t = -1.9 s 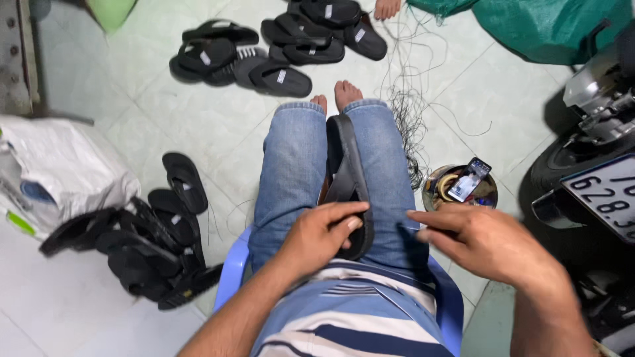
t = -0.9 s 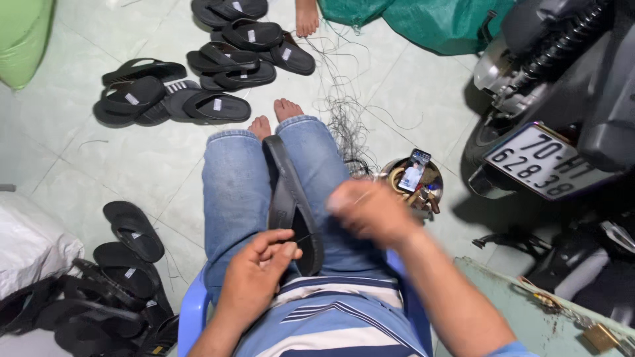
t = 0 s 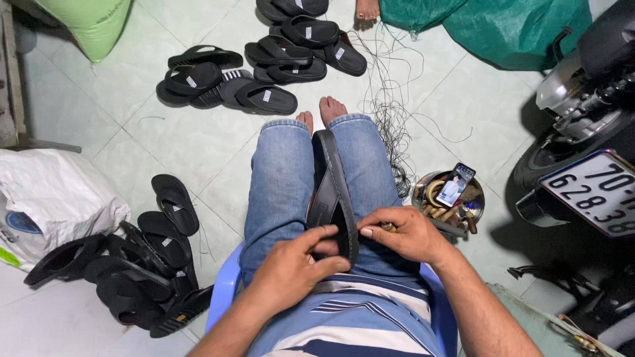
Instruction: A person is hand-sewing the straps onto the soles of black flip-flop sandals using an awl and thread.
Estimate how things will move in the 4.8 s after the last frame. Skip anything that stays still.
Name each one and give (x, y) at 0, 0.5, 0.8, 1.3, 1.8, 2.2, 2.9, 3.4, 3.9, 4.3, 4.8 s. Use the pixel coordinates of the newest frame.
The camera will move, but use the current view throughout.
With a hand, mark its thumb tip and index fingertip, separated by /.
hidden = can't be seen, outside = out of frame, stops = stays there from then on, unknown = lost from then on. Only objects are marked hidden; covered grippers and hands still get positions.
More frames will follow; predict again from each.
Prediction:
wooden-handled sewing awl: (385, 227) (380, 231) (396, 227) (391, 228) hidden hidden hidden (399, 225) (385, 230) (380, 226) (376, 222)
black sewing thread: (355, 230) (279, 199) (220, 175) hidden hidden hidden hidden (361, 221) (351, 235) (345, 225) (342, 225)
left hand: (344, 262)/(343, 234) (350, 252)/(351, 236) (103, 221)/(93, 212) (349, 244)/(342, 233) (357, 238)/(357, 234) (352, 237)/(353, 235) (336, 234)/(343, 218) (337, 233)/(346, 218) (341, 254)/(340, 228) (329, 234)/(331, 228) (327, 261)/(337, 259)
right hand: (364, 234)/(360, 231) (363, 243)/(359, 232) (398, 234)/(369, 222) (384, 230)/(355, 225) (388, 239)/(368, 230) (374, 234)/(363, 227) (374, 234)/(358, 225) (383, 241)/(374, 219) (365, 242)/(362, 244) (404, 189)/(399, 192) (374, 227)/(368, 209)

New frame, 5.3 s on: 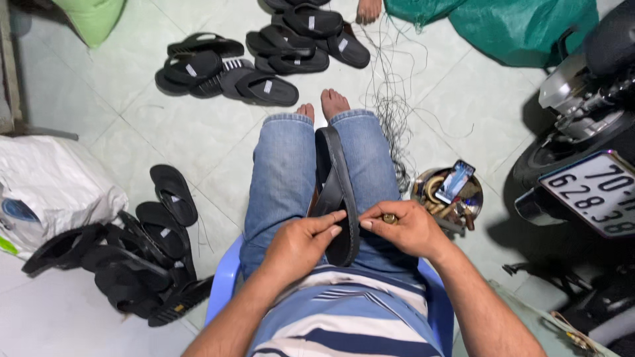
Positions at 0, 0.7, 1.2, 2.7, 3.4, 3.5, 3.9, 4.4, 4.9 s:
black flip-flop sandal: (336, 195) (336, 186) (338, 186) (333, 181) stops
wooden-handled sewing awl: (388, 218) (376, 229) (401, 242) hidden hidden hidden hidden hidden hidden
black sewing thread: (357, 220) (324, 227) (299, 232) hidden hidden hidden hidden hidden hidden
left hand: (339, 235)/(343, 220) (346, 256)/(343, 219) (270, 238)/(269, 250) (347, 233)/(349, 227) (347, 228)/(351, 223) (341, 233)/(345, 229) (345, 229)/(352, 218) (346, 238)/(355, 216) (337, 223)/(335, 211)
right hand: (364, 227)/(360, 223) (355, 235)/(357, 231) (374, 249)/(374, 249) (377, 233)/(359, 223) (366, 225)/(358, 221) (366, 227)/(358, 221) (367, 224)/(359, 221) (372, 229)/(361, 221) (369, 225)/(356, 219)

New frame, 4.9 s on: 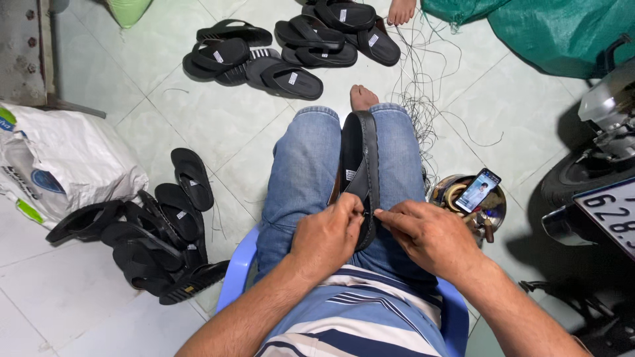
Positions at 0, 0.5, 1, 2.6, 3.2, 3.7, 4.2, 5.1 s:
wooden-handled sewing awl: hidden (424, 225) (447, 209) hidden (407, 223) (408, 234) (417, 223) hidden
black sewing thread: hidden (383, 216) (390, 213) (356, 220) (376, 221) (343, 215) (309, 210) hidden
left hand: (360, 225)/(359, 213) (360, 224)/(357, 215) (363, 244)/(360, 222) (339, 238)/(340, 247) (360, 245)/(353, 208) (367, 241)/(371, 213) (222, 234)/(220, 242) (373, 230)/(375, 224)
right hand: (392, 230)/(379, 222) (407, 238)/(400, 215) (431, 209)/(425, 209) unknown

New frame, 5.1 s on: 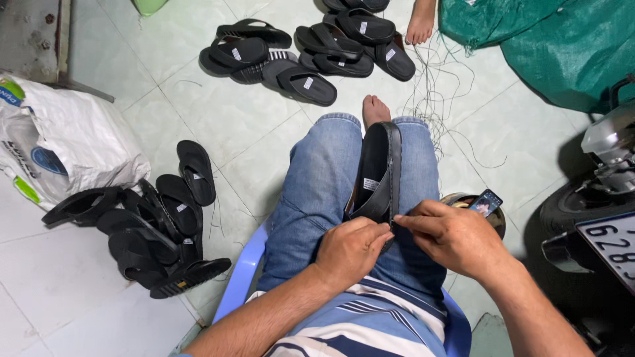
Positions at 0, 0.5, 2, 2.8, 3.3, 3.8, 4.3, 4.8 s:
wooden-handled sewing awl: hidden hidden (425, 238) (603, 201) (424, 226) (429, 242) (439, 230) hidden
black sewing thread: hidden hidden (389, 234) (381, 222) (355, 216) (328, 210) (299, 203) hidden
left hand: (389, 240)/(390, 234) (378, 253)/(376, 253) (367, 252)/(375, 229) (362, 237)/(365, 243) (380, 243)/(383, 220) (389, 250)/(394, 226) (154, 213)/(133, 198) (388, 236)/(385, 227)
right hand: (415, 240)/(401, 227) (410, 240)/(397, 230) (408, 247)/(410, 241) outside (404, 226)/(400, 219) (408, 249)/(406, 248) (438, 240)/(416, 220) (420, 236)/(403, 225)

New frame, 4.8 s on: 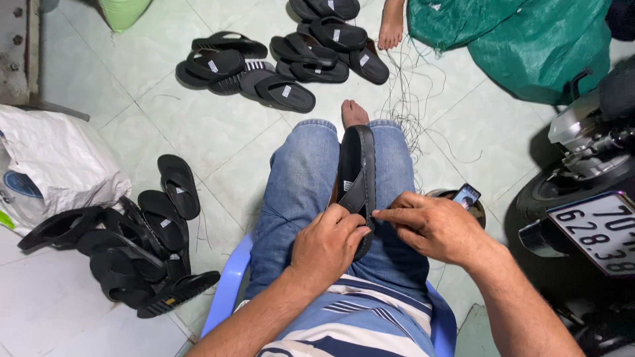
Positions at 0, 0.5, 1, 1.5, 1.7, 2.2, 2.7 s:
black sewing thread: hidden hidden hidden (357, 216) (361, 218) (372, 225) (370, 231)
left hand: (366, 235)/(363, 226) (370, 230)/(371, 226) (349, 248)/(349, 245) (352, 227)/(348, 213) (360, 230)/(359, 214) (354, 241)/(354, 222) (351, 254)/(349, 234)
right hand: (396, 233)/(380, 223) (395, 232)/(380, 223) (388, 232)/(379, 226) (388, 232)/(374, 225) (386, 232)/(373, 225) (389, 232)/(386, 228) (394, 229)/(391, 240)

